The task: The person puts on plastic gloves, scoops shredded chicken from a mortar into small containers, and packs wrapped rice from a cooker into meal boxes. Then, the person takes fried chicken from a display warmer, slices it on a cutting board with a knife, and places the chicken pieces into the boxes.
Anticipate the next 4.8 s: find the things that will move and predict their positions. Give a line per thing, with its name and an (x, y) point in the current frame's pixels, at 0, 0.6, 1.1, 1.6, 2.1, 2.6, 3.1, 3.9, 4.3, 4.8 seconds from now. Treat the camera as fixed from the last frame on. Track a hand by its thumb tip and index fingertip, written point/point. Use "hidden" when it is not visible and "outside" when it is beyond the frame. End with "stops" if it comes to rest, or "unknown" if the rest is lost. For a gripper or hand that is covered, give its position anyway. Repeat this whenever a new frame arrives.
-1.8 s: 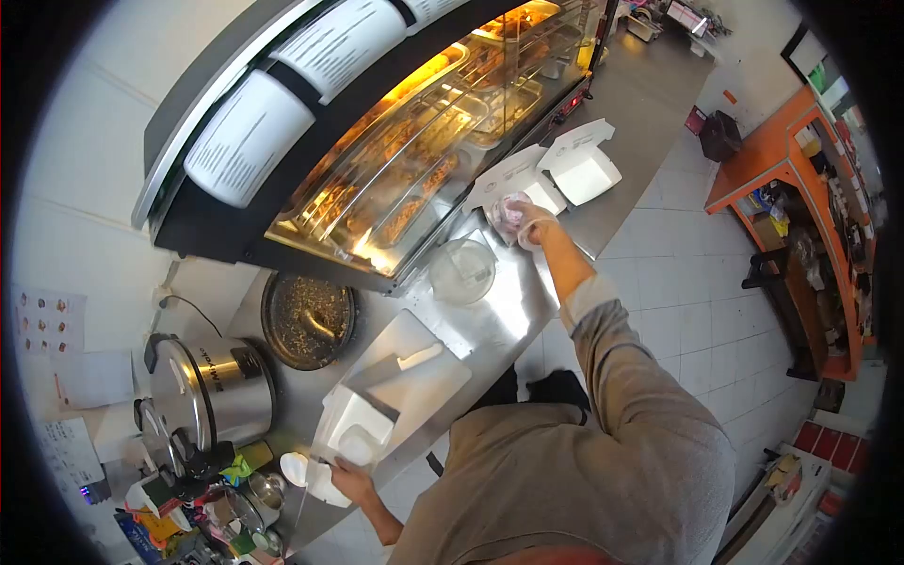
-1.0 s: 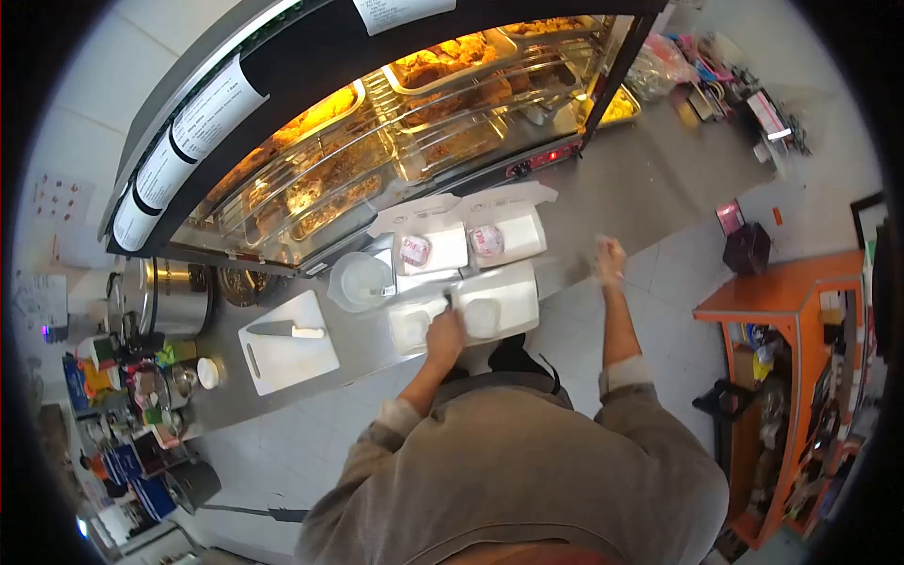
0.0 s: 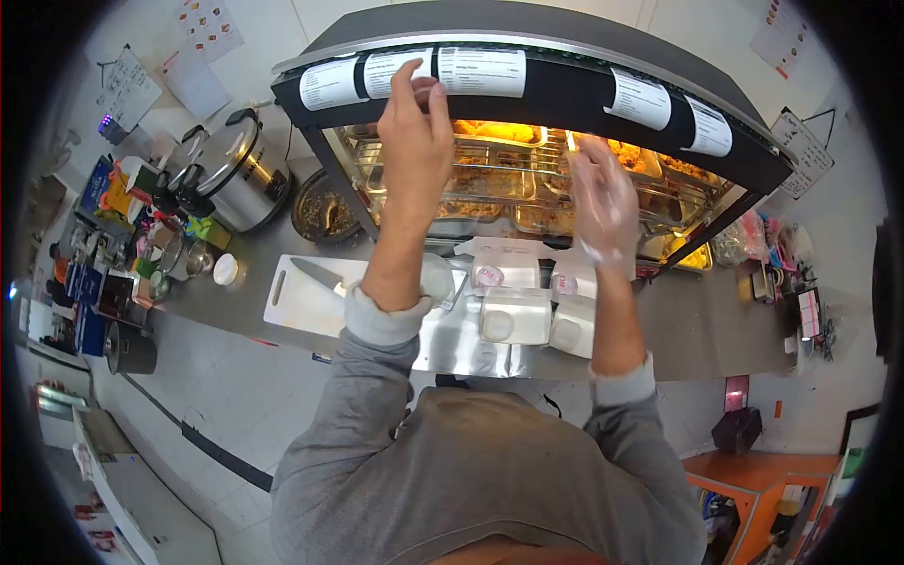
fried chicken piece: hidden hidden hidden hidden hidden hidden hidden (502, 134) (512, 142) (310, 301)
printed order receipt: (482, 71) (512, 77) (542, 85) (545, 76) (584, 73) (584, 73) (584, 73) (584, 73) (584, 73) hidden
sliding glass warmer door: (445, 181) (445, 181) (445, 181) (445, 181) (432, 179) (470, 186) (566, 181) (546, 171) stops
left hand: (442, 91)/(423, 68) (436, 75)/(415, 44) (448, 89)/(457, 49) (515, 98)/(509, 50) (371, 319)/(366, 302) (266, 297)/(261, 293) (274, 302)/(271, 296) (288, 342)/(284, 338) (275, 321)/(272, 316) (268, 301)/(265, 298)
right hand: (577, 167)/(582, 152) (530, 94)/(529, 94) (555, 105)/(556, 110) (574, 129)/(571, 121) (376, 209)/(385, 205) (408, 191)/(417, 198) (507, 179)/(522, 188) (488, 120)/(510, 110) (508, 156)/(521, 128) (306, 289)/(314, 289)

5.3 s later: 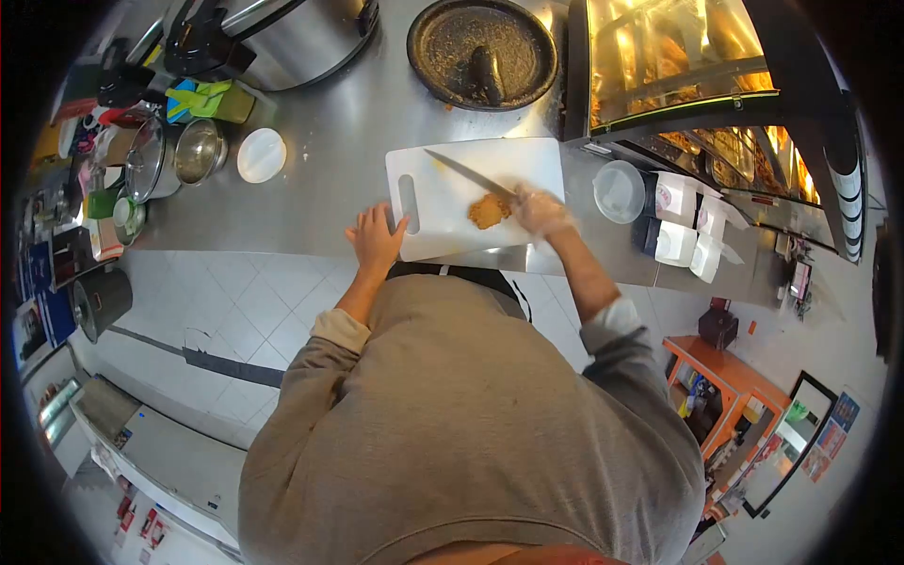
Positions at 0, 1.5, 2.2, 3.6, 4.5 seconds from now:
white-handled kitchen knife: (487, 184) (494, 206) (515, 186) (480, 149) (480, 149)
fried chicken piece: (489, 210) (489, 210) (489, 210) (676, 234) hidden
left hand: (407, 218)/(393, 211) (529, 145)/(522, 146) (521, 120)/(518, 125) (535, 238)/(534, 244) unknown
right hand: (518, 206)/(518, 204) (525, 221)/(523, 224) (540, 206)/(548, 200) (684, 235)/(684, 234) unknown

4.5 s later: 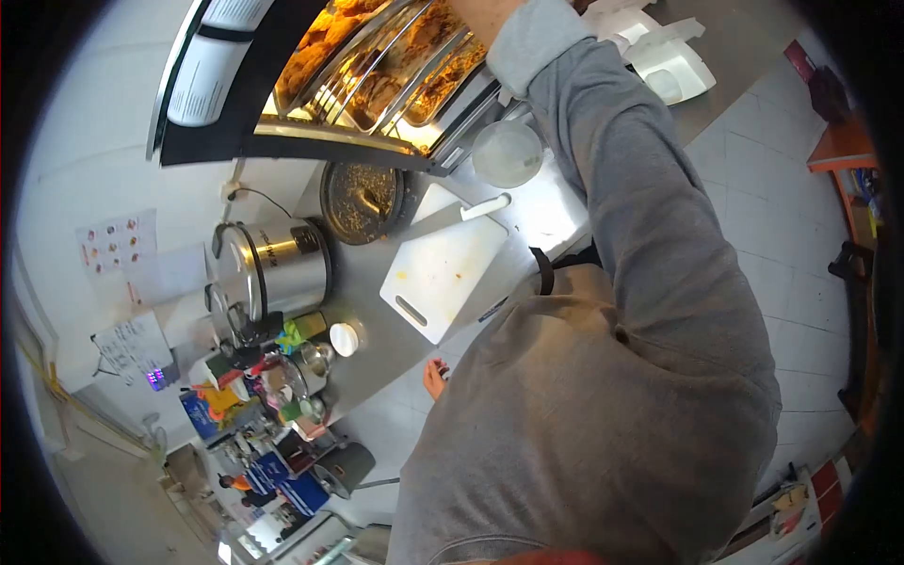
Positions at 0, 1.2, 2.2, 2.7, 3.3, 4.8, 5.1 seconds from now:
white-handled kitchen knife: (452, 216) (452, 216) (465, 263) (473, 258) (466, 257) (431, 207) (431, 207)
fried chicken piece: hidden (432, 227) (445, 257) (445, 257) (445, 257) (429, 264) (424, 276)

